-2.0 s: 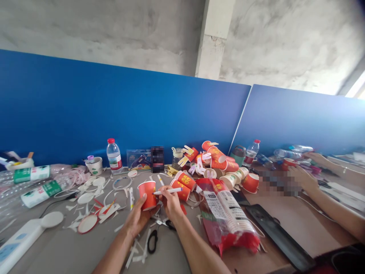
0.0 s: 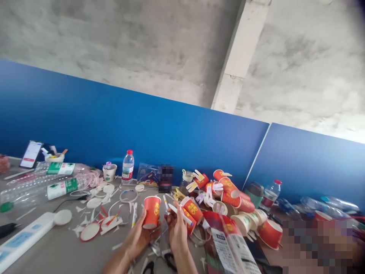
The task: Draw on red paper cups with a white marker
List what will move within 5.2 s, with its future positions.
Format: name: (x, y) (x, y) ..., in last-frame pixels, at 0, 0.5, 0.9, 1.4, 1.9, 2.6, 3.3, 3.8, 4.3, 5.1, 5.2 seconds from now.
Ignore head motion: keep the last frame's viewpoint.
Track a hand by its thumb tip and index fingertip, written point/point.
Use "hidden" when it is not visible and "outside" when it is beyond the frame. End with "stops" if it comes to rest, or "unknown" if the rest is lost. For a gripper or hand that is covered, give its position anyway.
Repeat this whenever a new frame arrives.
white marker with purple end: (174, 216) (172, 218) (170, 220) (175, 218) (166, 223) (171, 221) stops

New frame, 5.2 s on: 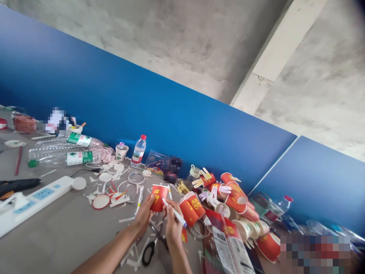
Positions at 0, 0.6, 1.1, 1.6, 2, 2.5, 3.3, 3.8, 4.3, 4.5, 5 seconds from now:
right hand: (166, 201)/(162, 204) (172, 200)/(166, 208) (178, 200)/(169, 202) (171, 200)/(169, 197) (164, 202)/(165, 194) (166, 201)/(166, 197) (169, 201)/(170, 195) (171, 200)/(168, 197) (170, 201)/(168, 195) (170, 201)/(167, 197) (176, 201)/(165, 198)

